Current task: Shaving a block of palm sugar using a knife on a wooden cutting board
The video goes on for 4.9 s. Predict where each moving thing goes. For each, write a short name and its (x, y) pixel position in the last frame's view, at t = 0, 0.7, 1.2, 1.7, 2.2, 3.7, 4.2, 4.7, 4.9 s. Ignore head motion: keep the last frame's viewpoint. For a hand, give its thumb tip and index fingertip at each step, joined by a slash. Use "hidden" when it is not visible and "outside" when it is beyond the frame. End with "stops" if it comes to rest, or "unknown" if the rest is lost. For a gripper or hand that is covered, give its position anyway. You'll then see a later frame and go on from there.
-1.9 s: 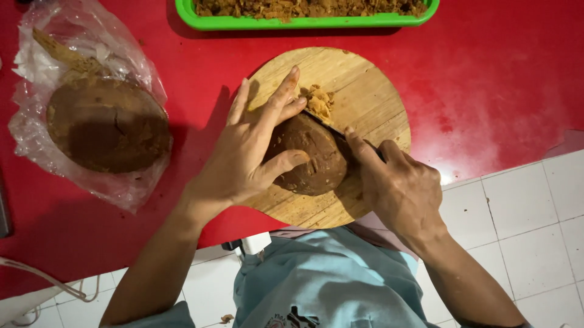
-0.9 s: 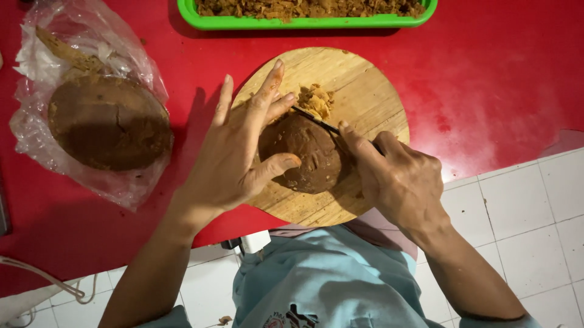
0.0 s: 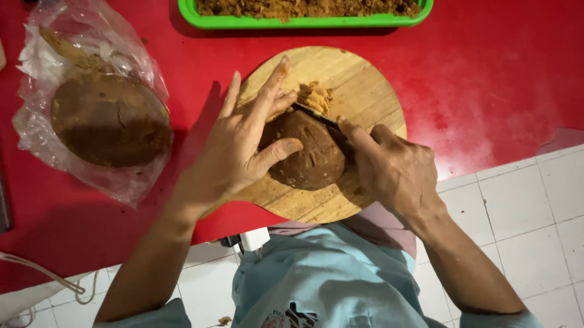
dark-handled kitchen knife: (332, 124) (338, 135) (339, 140) (339, 134) (342, 139) (333, 136) (333, 130) stops
left hand: (302, 145)/(284, 65) (311, 155)/(299, 65) (299, 177)/(293, 78) (310, 144)/(299, 67) (309, 169)/(295, 71) (288, 187)/(264, 83) (300, 166)/(268, 79) (292, 180)/(266, 81) (295, 172)/(264, 82)
right hand: (365, 141)/(348, 122) (377, 159)/(354, 143) (380, 162)/(356, 143) (373, 160)/(352, 138) (380, 166)/(357, 143) (382, 154)/(348, 137) (364, 144)/(349, 132) (364, 146)/(349, 131) (370, 146)/(346, 128)

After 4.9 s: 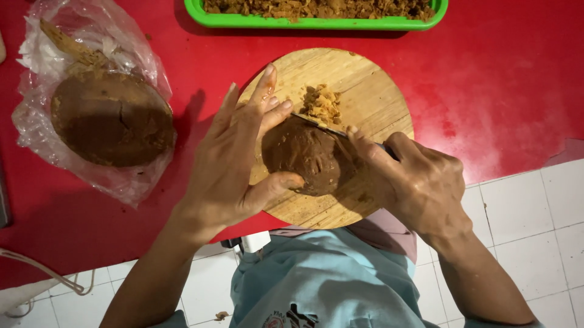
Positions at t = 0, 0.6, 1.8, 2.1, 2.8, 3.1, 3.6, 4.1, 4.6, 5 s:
left hand: (303, 181)/(273, 85) (303, 161)/(267, 72) (319, 172)/(286, 83) (298, 198)/(274, 89) (294, 193)/(264, 100) (297, 189)/(260, 93) (304, 160)/(273, 78) (299, 208)/(259, 102) (305, 197)/(264, 99) (307, 175)/(278, 82)
right hand: (378, 152)/(355, 134) (379, 144)/(354, 129) (379, 154)/(358, 141) (381, 156)/(362, 142) (390, 148)/(358, 133) (381, 147)/(352, 134) (356, 155)/(349, 123) (373, 155)/(359, 146) (377, 156)/(357, 145) (380, 145)/(359, 132)

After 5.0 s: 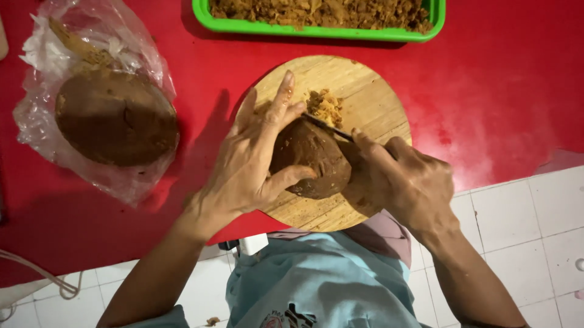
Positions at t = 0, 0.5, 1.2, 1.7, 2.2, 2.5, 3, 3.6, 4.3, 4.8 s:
dark-handled kitchen knife: (346, 136) (342, 144) (350, 150) (349, 150) (354, 150) (347, 152) (344, 147) (341, 142) stops
left hand: (312, 178)/(286, 87) (308, 200)/(266, 103) (309, 206)/(277, 104) (322, 195)/(299, 105) (315, 206)/(295, 101) (309, 208)/(284, 109) (305, 194)/(280, 98) (305, 181)/(279, 90) (302, 160)/(281, 78) (301, 197)/(285, 117)
right hand: (380, 151)/(360, 138) (376, 157)/(356, 144) (382, 164)/(365, 152) (383, 170)/(363, 152) (379, 167)/(368, 153) (386, 169)/(363, 154) (376, 164)/(359, 152) (378, 156)/(357, 149) (364, 151)/(353, 134) (353, 165)/(355, 140)

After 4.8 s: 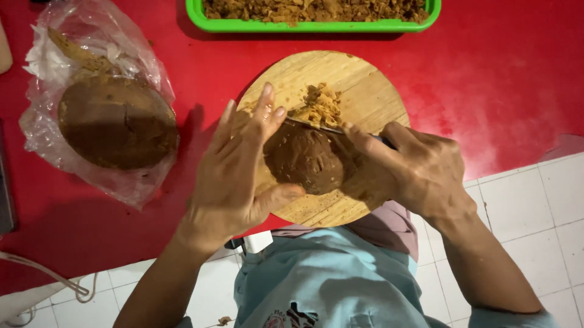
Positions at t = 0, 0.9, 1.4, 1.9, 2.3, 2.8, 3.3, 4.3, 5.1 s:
dark-handled kitchen knife: (337, 131) (330, 124) (342, 145) (344, 139) (351, 142) (345, 146) (349, 143) (345, 146) (347, 148)
left hand: (299, 190)/(280, 110) (294, 160)/(269, 87) (308, 212)/(280, 116) (317, 177)/(292, 83) (309, 185)/(290, 71) (305, 171)/(296, 79) (302, 170)/(290, 63) (313, 173)/(303, 74) (304, 197)/(289, 79)
right hand: (353, 157)/(353, 131) (348, 156)/(340, 123) (388, 163)/(361, 148) (378, 160)/(358, 137) (380, 160)/(371, 143) (380, 173)/(362, 145) (385, 170)/(365, 145) (380, 173)/(362, 150) (394, 175)/(365, 150)

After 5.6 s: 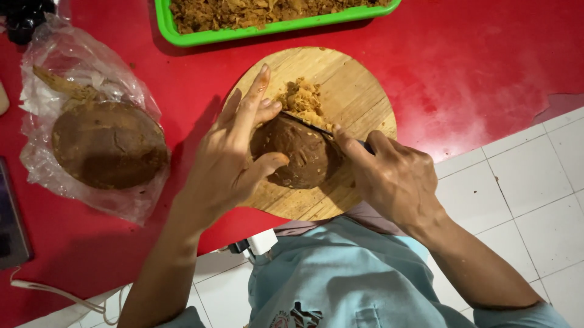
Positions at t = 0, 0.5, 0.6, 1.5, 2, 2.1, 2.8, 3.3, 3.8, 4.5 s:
dark-handled kitchen knife: (327, 133) (327, 126) (328, 127) (316, 127) (315, 123) (315, 123) (313, 119) (319, 128) (316, 123) (312, 115)
left hand: (284, 158)/(266, 74) (286, 138)/(270, 66) (278, 149)/(263, 65) (269, 159)/(226, 81) (262, 153)/(225, 76) (270, 148)/(229, 76) (270, 134)/(232, 76) (258, 186)/(226, 100) (268, 172)/(223, 102) (257, 145)/(220, 78)
right hand: (363, 150)/(341, 134) (365, 143)/(341, 125) (367, 142)/(345, 125) (356, 135)/(334, 125) (354, 129)/(331, 123) (352, 132)/(328, 121) (344, 135)/(324, 116) (346, 142)/(336, 125) (351, 133)/(330, 119) (340, 121)/(324, 108)

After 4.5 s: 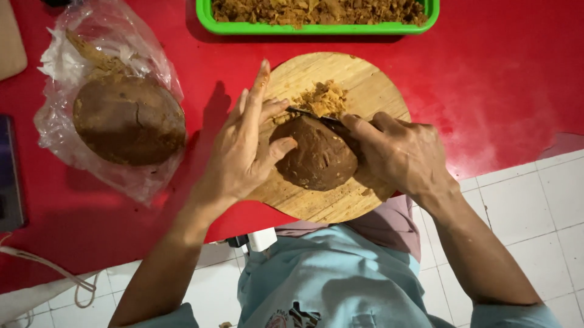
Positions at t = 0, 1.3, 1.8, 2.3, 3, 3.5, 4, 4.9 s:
dark-handled kitchen knife: (335, 121) (342, 135) (337, 127) (330, 119) (348, 149) (345, 145) (347, 144) (344, 138)
left hand: (289, 142)/(261, 72) (295, 199)/(269, 113) (291, 174)/(249, 94) (288, 152)/(255, 86) (310, 201)/(275, 110) (309, 192)/(270, 103) (317, 190)/(272, 110) (320, 188)/(278, 109)
right hand: (362, 131)/(349, 117) (371, 147)/(361, 135) (379, 128)/(348, 124) (367, 127)/(346, 115) (406, 165)/(366, 154) (400, 163)/(362, 150) (398, 167)/(359, 148) (391, 161)/(359, 145)

